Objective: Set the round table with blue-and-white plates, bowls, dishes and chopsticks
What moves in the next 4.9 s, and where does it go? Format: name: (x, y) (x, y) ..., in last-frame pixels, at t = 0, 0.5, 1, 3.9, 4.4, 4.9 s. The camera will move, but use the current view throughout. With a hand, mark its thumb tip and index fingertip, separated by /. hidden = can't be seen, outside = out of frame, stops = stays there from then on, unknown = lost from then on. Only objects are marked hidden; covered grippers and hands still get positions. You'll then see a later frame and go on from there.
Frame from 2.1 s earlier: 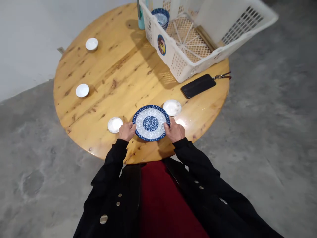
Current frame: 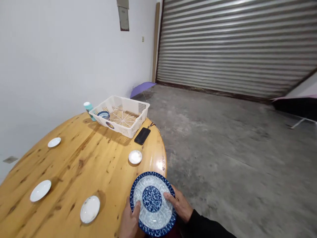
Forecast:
stack of blue-and-white plates: (153, 202) (203, 169) (197, 144) (131, 128) (131, 125) (131, 125)
left hand: (139, 200)/(139, 194) (195, 166)/(186, 164) (186, 140)/(185, 143) unknown
right hand: (164, 191)/(160, 189) (216, 159)/(207, 162) (201, 137)/(197, 141) (132, 122)/(131, 123) (127, 106)/(125, 107) (167, 116)/(163, 118)

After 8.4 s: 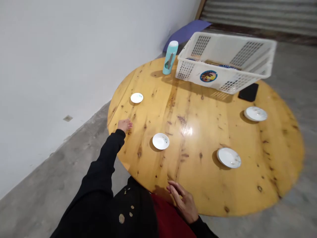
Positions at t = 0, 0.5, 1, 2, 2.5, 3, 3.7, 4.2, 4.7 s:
small white dish: (137, 98) (146, 109) (156, 121) (161, 136) (159, 148) (189, 199) (246, 205) (230, 154) (217, 151)
right hand: (171, 187)/(167, 185) (161, 181)/(160, 183) (170, 152)/(168, 152) (168, 139)/(171, 138) (166, 154)/(162, 154) (214, 224)/(207, 222) (294, 235)/(276, 228) (265, 163)/(254, 161) (247, 154)/(238, 149)

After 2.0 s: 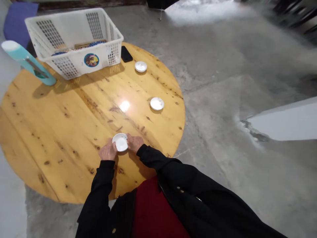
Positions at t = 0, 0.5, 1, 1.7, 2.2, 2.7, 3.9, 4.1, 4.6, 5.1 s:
small white dish: (120, 142) (129, 152) (170, 153) (181, 123) (155, 108) (151, 113) (153, 111) (166, 106) (193, 88) (191, 79)
right hand: (127, 141)/(127, 137) (138, 151)/(137, 155) (191, 150)/(189, 153) (201, 115)/(197, 119) (170, 97)/(167, 100) (162, 100)/(157, 101) (167, 98)/(165, 100) (181, 93)/(177, 95) (213, 70)/(205, 74) (210, 60)/(202, 65)

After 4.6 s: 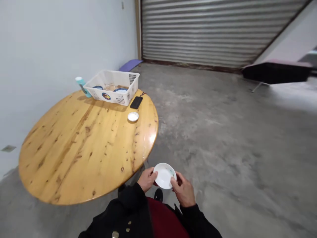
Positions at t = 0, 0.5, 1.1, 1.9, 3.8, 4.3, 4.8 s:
small white dish: (164, 176) (177, 164) (159, 125) (134, 117) (142, 112) (157, 104) (163, 97)
left hand: (159, 172)/(160, 175) (174, 162)/(173, 166) (154, 124)/(156, 128) (130, 117)/(130, 119) unknown
right hand: (172, 177)/(170, 173) (186, 165)/(182, 162) (163, 122)/(161, 124) (137, 113)/(136, 114) (147, 109)/(145, 111) (159, 101)/(158, 103) (164, 92)/(162, 96)

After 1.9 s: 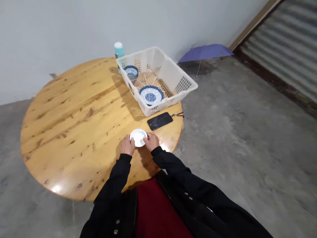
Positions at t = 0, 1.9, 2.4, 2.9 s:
small white dish: (139, 138) (151, 143) (177, 154) (195, 152)
right hand: (144, 138)/(143, 136) (158, 146)/(155, 144) (183, 153)/(180, 151) (203, 149)/(196, 149)

